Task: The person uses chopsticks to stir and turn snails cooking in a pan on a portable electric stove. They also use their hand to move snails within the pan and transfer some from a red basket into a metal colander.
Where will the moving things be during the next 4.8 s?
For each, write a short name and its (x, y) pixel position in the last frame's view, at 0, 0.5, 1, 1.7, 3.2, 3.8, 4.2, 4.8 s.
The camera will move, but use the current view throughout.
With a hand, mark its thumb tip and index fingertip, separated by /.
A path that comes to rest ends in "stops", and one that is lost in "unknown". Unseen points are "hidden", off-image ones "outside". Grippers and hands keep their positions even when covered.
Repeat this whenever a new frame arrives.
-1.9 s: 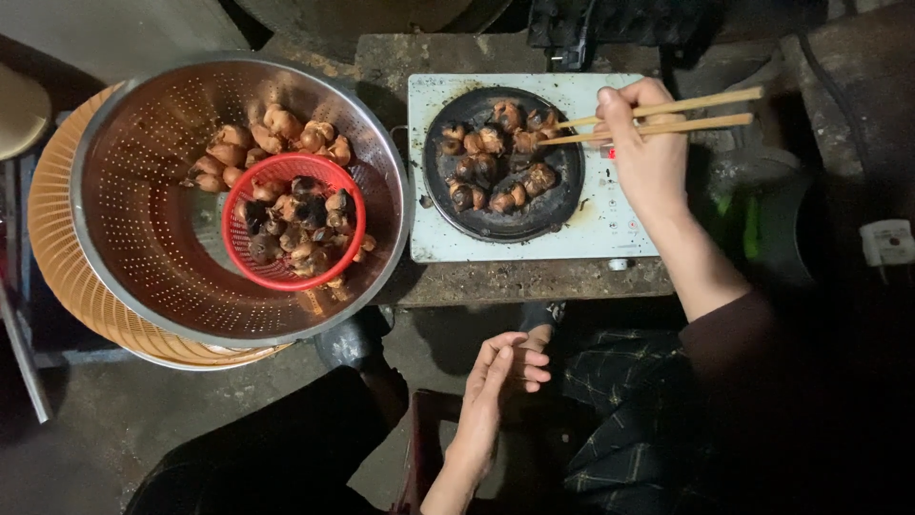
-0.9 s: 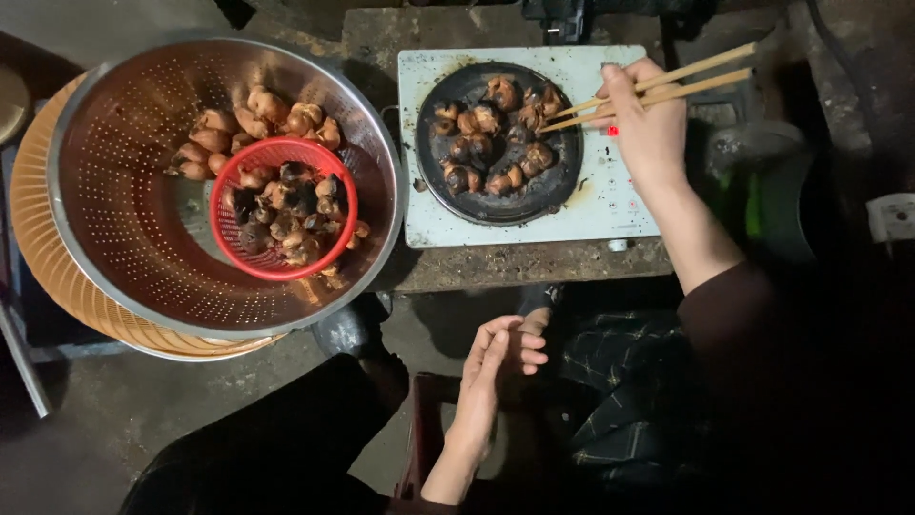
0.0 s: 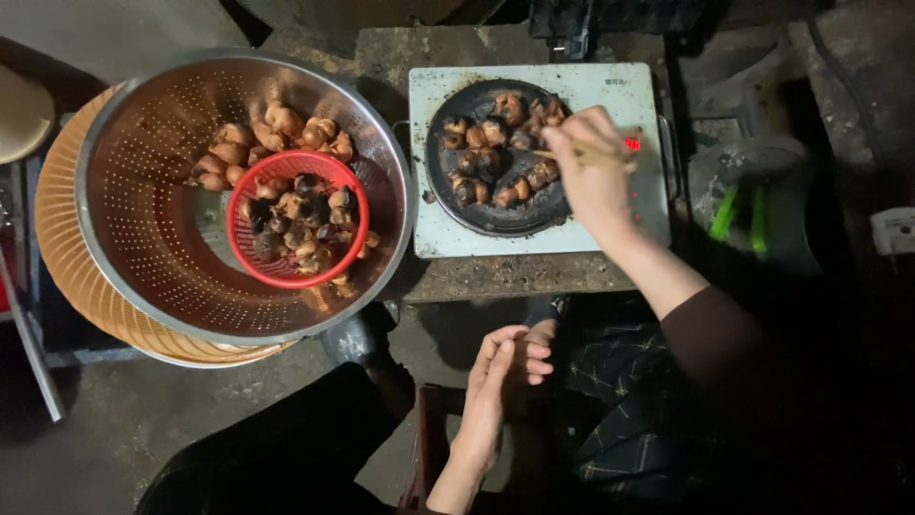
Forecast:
wooden chopsticks: (586, 157) (637, 139) (655, 114) (616, 130) (639, 102) (677, 109) (643, 108) (606, 97)
charred snail: (549, 112) (549, 112) (549, 112) (558, 106) (530, 103) (540, 120) stops
right hand: (553, 131)/(552, 151) (636, 107)/(615, 133) (645, 73)/(610, 115) (588, 95)/(586, 116) (625, 69)/(608, 80) (660, 77)/(643, 98) (614, 79)/(609, 89) (586, 65)/(576, 84)

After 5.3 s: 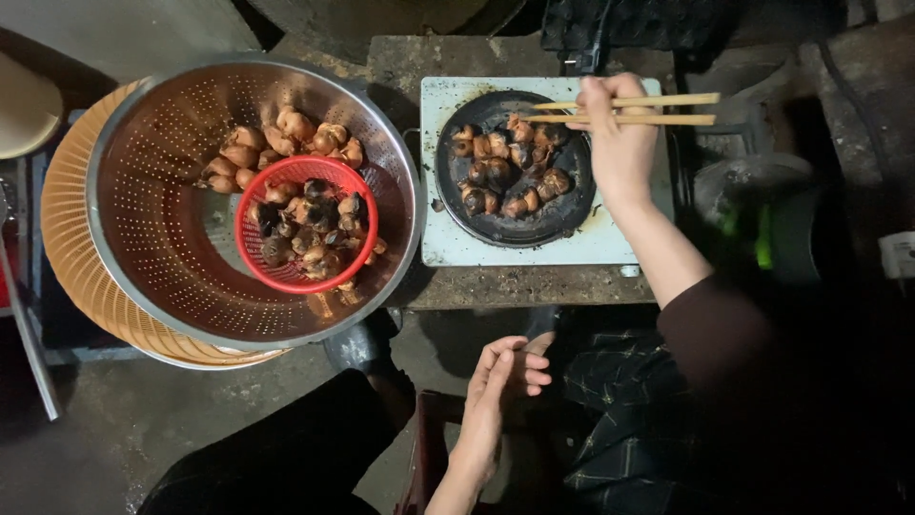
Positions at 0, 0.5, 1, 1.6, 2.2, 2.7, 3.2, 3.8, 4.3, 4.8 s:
wooden chopsticks: (625, 110) (608, 117) (607, 117) (593, 132) (645, 104) (533, 156) (517, 159) (433, 208) (395, 233) (560, 192)
red plastic basket of snails: (306, 225) (306, 225) (306, 225) (306, 225) (306, 225) (306, 225) (294, 219) (72, 281) outside outside
left hand: (505, 349)/(527, 343) (506, 351)/(524, 344) (505, 350)/(526, 342) (504, 351)/(526, 343) (507, 352)/(526, 345) (331, 294)/(319, 280) (288, 267)/(277, 252) (52, 364)/(33, 322) (6, 399)/outside (2, 402)/outside
right hand: (588, 80)/(585, 98) (577, 93)/(583, 113) (570, 97)/(582, 118) (548, 113)/(566, 131) (608, 64)/(603, 98) (464, 116)/(490, 134) (486, 118)/(460, 158) (393, 228)/(373, 221) (360, 264)/(341, 236) (527, 231)/(557, 218)

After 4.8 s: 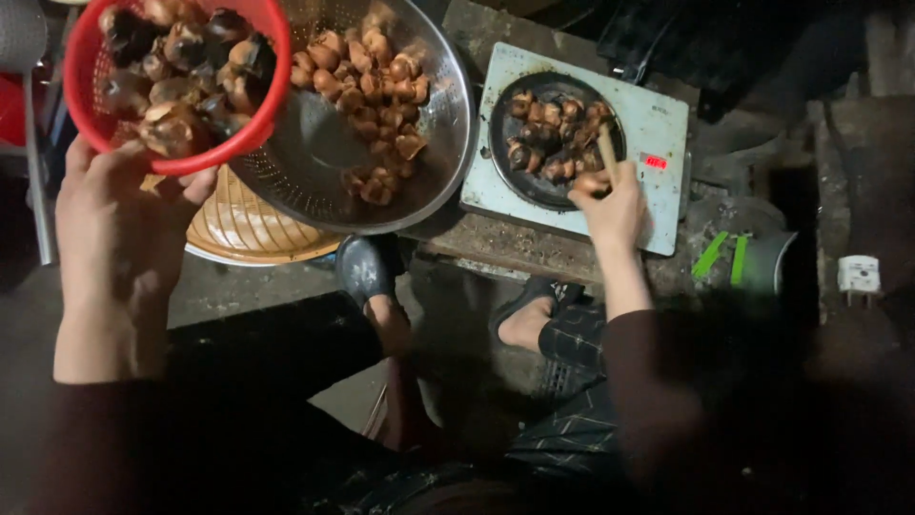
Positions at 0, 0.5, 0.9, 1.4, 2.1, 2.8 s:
wooden chopsticks: (610, 160) (580, 160) (418, 190) (600, 116) (631, 164) (425, 190)
red plastic basket of snails: (177, 72) (146, 82) (15, 99) (79, 75) (128, 62) (79, 65)
light brown snail: (590, 183) (568, 172) (579, 200) stops
light brown snail: hidden hidden (365, 186) (469, 184) (599, 181) (596, 178)
left hand: (153, 160)/(134, 109) (133, 154)/(100, 109) (27, 180)/outside (78, 158)/(48, 127) (125, 145)/(83, 121) (83, 149)/(45, 116)
right hand: (571, 190)/(601, 182) (557, 180)/(572, 170) (369, 207)/(375, 184) (563, 121)/(578, 114) (604, 172)/(617, 178) (379, 198)/(377, 174)

